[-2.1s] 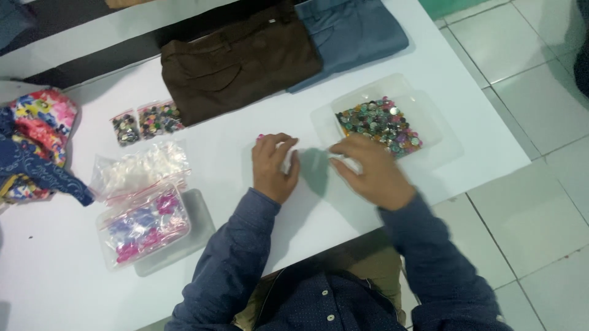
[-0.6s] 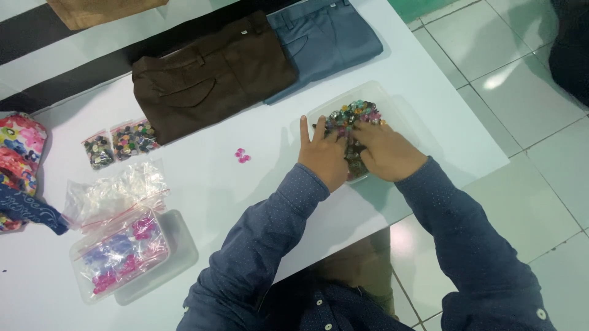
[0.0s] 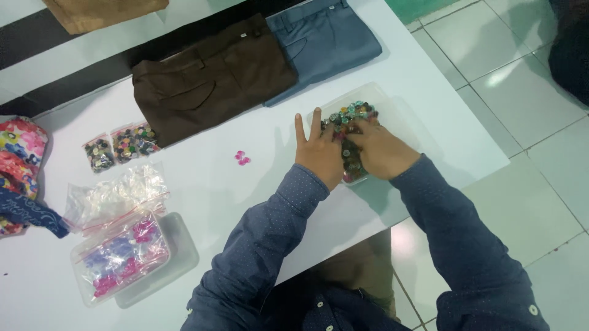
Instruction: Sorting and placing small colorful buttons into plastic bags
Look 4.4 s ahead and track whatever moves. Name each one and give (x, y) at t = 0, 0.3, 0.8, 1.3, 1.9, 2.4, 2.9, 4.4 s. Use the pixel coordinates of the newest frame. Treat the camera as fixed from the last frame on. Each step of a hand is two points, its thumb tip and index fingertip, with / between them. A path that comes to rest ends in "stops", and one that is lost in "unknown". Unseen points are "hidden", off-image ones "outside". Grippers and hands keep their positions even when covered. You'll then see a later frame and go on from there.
left hand: (336, 157)/(336, 143) (325, 145)/(331, 139) (323, 138)/(330, 133) (323, 139)/(330, 136) (336, 130)/(339, 122) (328, 132)/(331, 126) (328, 133)/(331, 127) (245, 172)/(243, 166)
right hand: (362, 148)/(349, 140) (367, 143)/(364, 142) (361, 132)/(358, 130) (358, 134)/(355, 136) (345, 127)/(340, 113) (350, 142)/(345, 134) (361, 129)/(357, 122) (254, 169)/(246, 163)

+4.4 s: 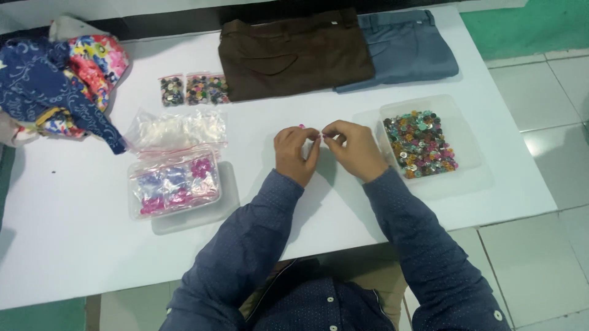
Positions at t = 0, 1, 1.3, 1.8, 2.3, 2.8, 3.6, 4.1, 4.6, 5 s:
left hand: (318, 140)/(319, 133) (295, 140)/(297, 136) (297, 142)/(296, 138) (297, 140)/(296, 137) (295, 134)/(296, 126) (301, 140)/(296, 135) (325, 150)/(334, 143) (432, 155)/(437, 145) (417, 137)/(421, 137) (413, 131)/(423, 124)
right hand: (328, 139)/(322, 132) (318, 137)/(314, 131) (315, 136)/(312, 132) (315, 136)/(310, 133) (314, 128)/(307, 125) (313, 136)/(311, 135) (344, 168)/(338, 161) (477, 144)/(467, 139) (458, 149)/(450, 150) (454, 143)/(444, 129)

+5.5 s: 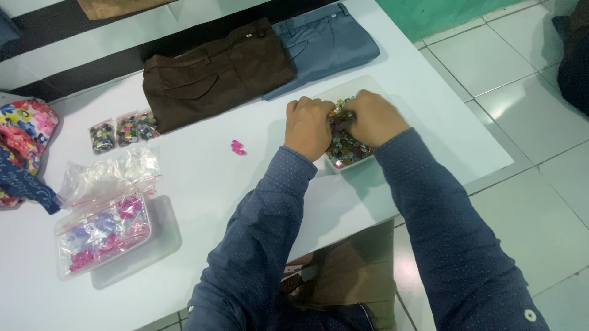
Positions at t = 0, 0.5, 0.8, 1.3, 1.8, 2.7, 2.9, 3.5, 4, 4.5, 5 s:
pink button: hidden hidden hidden hidden hidden hidden hidden hidden (240, 158) (240, 166) (238, 173)
left hand: (320, 118)/(331, 109) (331, 117)/(334, 109) (342, 109)/(343, 106) (338, 117)/(341, 113) (338, 117)/(341, 112) (333, 114)/(337, 110) (331, 113)/(335, 107) (267, 145)/(265, 137) (235, 168)/(234, 161) (227, 170)/(229, 165) (228, 164)/(228, 152)
right hand: (352, 122)/(345, 112) (357, 109)/(351, 103) (349, 114)/(346, 104) (358, 124)/(352, 116) (362, 114)/(358, 108) (356, 119)/(352, 113) (351, 116)/(348, 111) (272, 132)/(266, 130) (240, 158)/(237, 154) (238, 161)/(237, 157) (236, 151)/(233, 149)

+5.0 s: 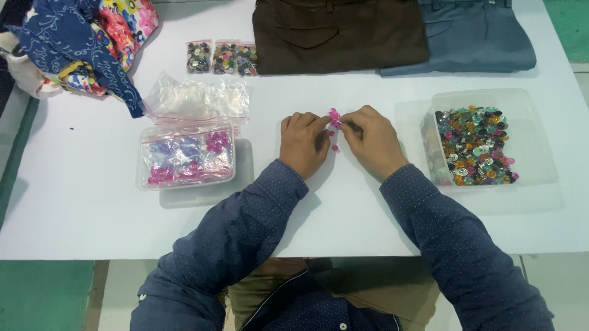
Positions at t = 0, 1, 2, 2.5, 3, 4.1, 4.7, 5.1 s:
small clear zip bag: hidden hidden (262, 108) (302, 99) (328, 89) (333, 73) (320, 82) (318, 82)
small bunch of pink buttons: (334, 119) (333, 122) (327, 128) stops
left hand: (325, 135)/(329, 123) (326, 142)/(328, 125) (306, 145)/(287, 117) (296, 106)/(297, 92) (318, 86)/(316, 70) (331, 95)/(334, 92) (330, 102)/(328, 106) (316, 102)/(314, 95)
right hand: (345, 126)/(341, 123) (344, 127)/(340, 120) (300, 137)/(294, 135) (319, 113)/(316, 107) (335, 86)/(337, 73) (337, 87)/(332, 89) (334, 94)/(327, 93) (331, 102)/(335, 94)

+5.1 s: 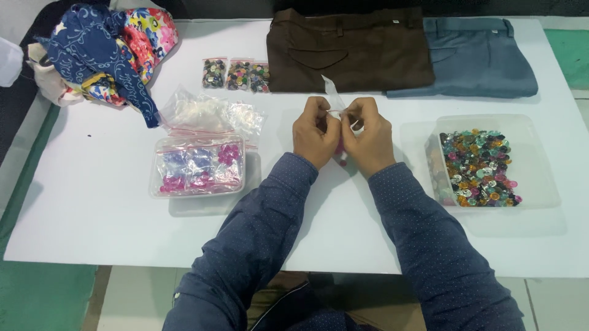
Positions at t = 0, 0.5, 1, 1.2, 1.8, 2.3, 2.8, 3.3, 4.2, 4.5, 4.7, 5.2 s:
small clear zip bag: (333, 98) (339, 96) (339, 107) (332, 102) (348, 120) (341, 122) (335, 124) (317, 108) (317, 110) (319, 112) (318, 112) (323, 116)
left hand: (330, 117)/(329, 111) (337, 115)/(334, 112) (337, 112)/(341, 100) (338, 113)/(340, 105) (351, 132)/(356, 89) (350, 136)/(352, 100) (350, 130)/(349, 103) (332, 113)/(320, 88) (336, 114)/(320, 90) (334, 117)/(321, 92) (333, 117)/(320, 93) (340, 118)/(326, 93)
right hand: (345, 117)/(350, 110) (345, 128)/(347, 102) (350, 111)/(351, 97) (342, 119)/(343, 105) (355, 113)/(361, 109) (353, 112)/(356, 108) (354, 111)/(356, 104) (347, 129)/(334, 121) (338, 128)/(335, 126) (340, 133)/(334, 126) (342, 128)/(336, 123) (338, 101)/(335, 92)

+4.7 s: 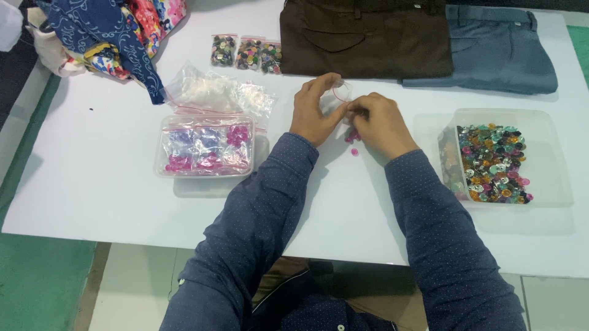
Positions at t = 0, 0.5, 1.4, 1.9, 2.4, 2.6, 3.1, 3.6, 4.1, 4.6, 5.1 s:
small clear zip bag: (334, 97) (339, 101) (335, 99) (352, 105) (336, 99) (335, 98) (352, 103) (335, 97) (339, 101) (354, 107) (362, 127)
pink button: (355, 152) (355, 152) (355, 152) (355, 152) (355, 152) (355, 152) (355, 152) (355, 152) (367, 114) hidden hidden
small bunch of pink buttons: (352, 136) (352, 136) (352, 136) (352, 136) (352, 136) (353, 137) (380, 92) hidden hidden hidden hidden
left hand: (349, 103)/(338, 77) (357, 104)/(344, 78) (352, 101)/(339, 75) (366, 111)/(358, 81) (350, 100)/(336, 74) (349, 101)/(335, 76) (365, 110)/(359, 81) (349, 101)/(336, 74) (353, 105)/(342, 77) (364, 117)/(359, 84) (362, 117)/(363, 107)
right hand: (357, 115)/(351, 109) (358, 85)/(356, 76) (367, 130)/(359, 121) (367, 99)/(360, 82) (361, 138)/(353, 125) (358, 140)/(350, 131) (379, 99)/(378, 90) (350, 157)/(349, 134) (370, 117)/(366, 109) (366, 105)/(369, 95) (371, 107)/(368, 108)

